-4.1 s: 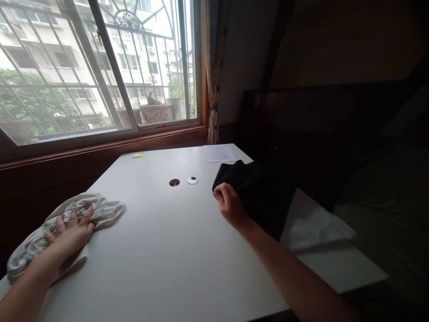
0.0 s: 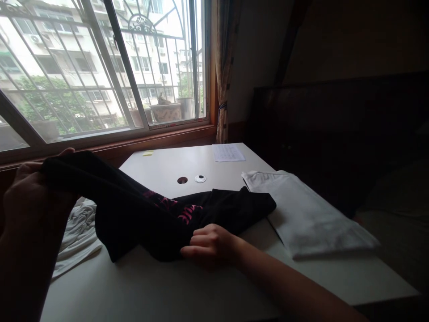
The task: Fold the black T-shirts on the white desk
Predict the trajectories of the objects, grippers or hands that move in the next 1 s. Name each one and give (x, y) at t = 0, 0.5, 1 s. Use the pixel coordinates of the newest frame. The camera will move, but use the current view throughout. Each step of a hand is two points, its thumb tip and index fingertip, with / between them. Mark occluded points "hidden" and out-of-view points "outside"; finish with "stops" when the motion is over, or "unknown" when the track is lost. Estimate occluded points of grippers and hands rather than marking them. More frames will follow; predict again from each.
black T-shirt with pink print: (161, 219) (159, 220) (176, 225)
right hand: (193, 255)/(185, 255) (205, 212)/(205, 203) (202, 254)/(214, 257)

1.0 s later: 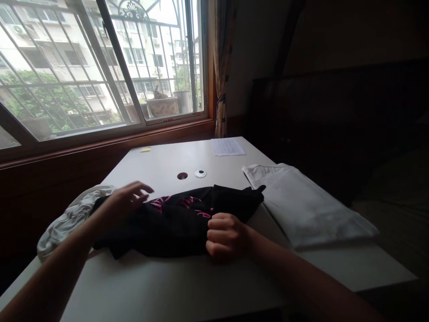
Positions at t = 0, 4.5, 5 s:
black T-shirt with pink print: (178, 221) (141, 204) hidden
left hand: (149, 197)/(153, 195) (120, 188)/(120, 168) unknown
right hand: (205, 249)/(218, 251) (214, 195)/(210, 202) (210, 200)/(208, 207)

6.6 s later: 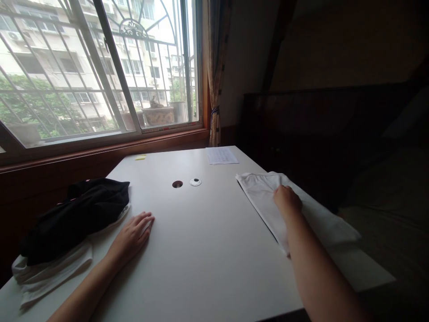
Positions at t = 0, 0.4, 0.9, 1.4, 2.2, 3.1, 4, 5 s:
white T-shirt: (298, 210) (299, 210) (271, 194) (206, 231) (197, 243) (171, 220) (181, 216) (177, 218)
left hand: (148, 228)/(155, 219) (148, 228)/(155, 220) (151, 228)/(157, 221) (161, 238)/(170, 225) (151, 234)/(151, 240) (110, 219)/(110, 217) (134, 232)/(147, 226) (129, 223)/(137, 219)
right hand: (278, 190)/(277, 191) (278, 184)/(280, 183) (228, 186)/(231, 190) (192, 300)/(186, 294) (203, 221)/(203, 224) (223, 194)/(222, 195) (210, 204)/(211, 213) (204, 221)/(198, 210)

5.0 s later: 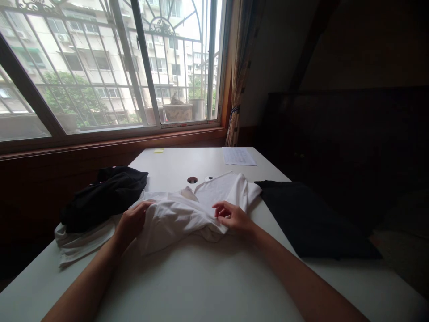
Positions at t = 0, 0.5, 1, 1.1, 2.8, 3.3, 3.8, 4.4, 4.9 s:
white T-shirt: (194, 212) (195, 213) (195, 211) (197, 211) (192, 233) (194, 238) (193, 239) (189, 238) (196, 239)
left hand: (148, 210)/(155, 208) (146, 213)/(151, 207) (137, 202)/(142, 199) (138, 202)/(143, 200) unknown
right hand: (219, 219)/(213, 208) (217, 228)/(209, 211) (243, 214)/(246, 211) (250, 225)/(249, 220) (216, 247)/(212, 241) (211, 228)/(211, 233) (206, 233)/(209, 236) (227, 205)/(226, 206) (229, 201)/(229, 202)

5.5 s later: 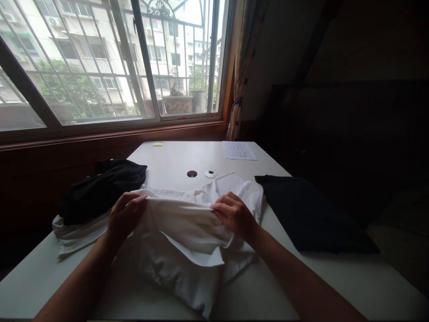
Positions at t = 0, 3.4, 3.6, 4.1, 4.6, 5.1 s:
white T-shirt: (194, 233) (93, 190) stops
black T-shirt with grey logo: (309, 216) (317, 214) (314, 213) (285, 204) (211, 226) (209, 228)
left hand: (144, 203)/(148, 199) (122, 202)/(125, 193) (130, 204)/(135, 200) (132, 207)/(138, 204) (137, 210)/(145, 205) (143, 210)/(151, 206)
right hand: (215, 210)/(210, 209) (291, 194)/(291, 196) (287, 187)/(287, 188) (233, 192)/(233, 195) (214, 214)/(209, 210) (220, 210)/(219, 211)

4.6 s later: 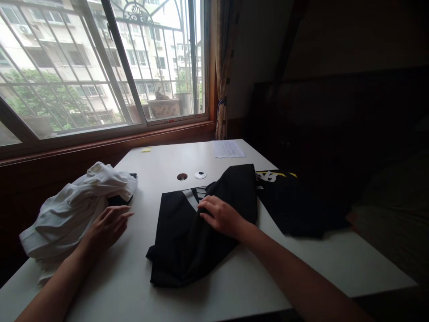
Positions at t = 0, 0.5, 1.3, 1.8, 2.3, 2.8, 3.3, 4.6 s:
black T-shirt with grey logo: (201, 228) (202, 229) (200, 233) (183, 209) (181, 216) (188, 218) (188, 217) hidden
left hand: (125, 220)/(134, 214) (132, 220)/(140, 215) (197, 212)/(199, 214) (146, 190)/(142, 190) unknown
right hand: (203, 216)/(198, 212) (210, 211)/(209, 211) (221, 209)/(219, 208) (213, 217)/(207, 218) (205, 220)/(196, 218) (208, 210)/(216, 215) (208, 214)/(203, 204) (214, 203)/(215, 190)

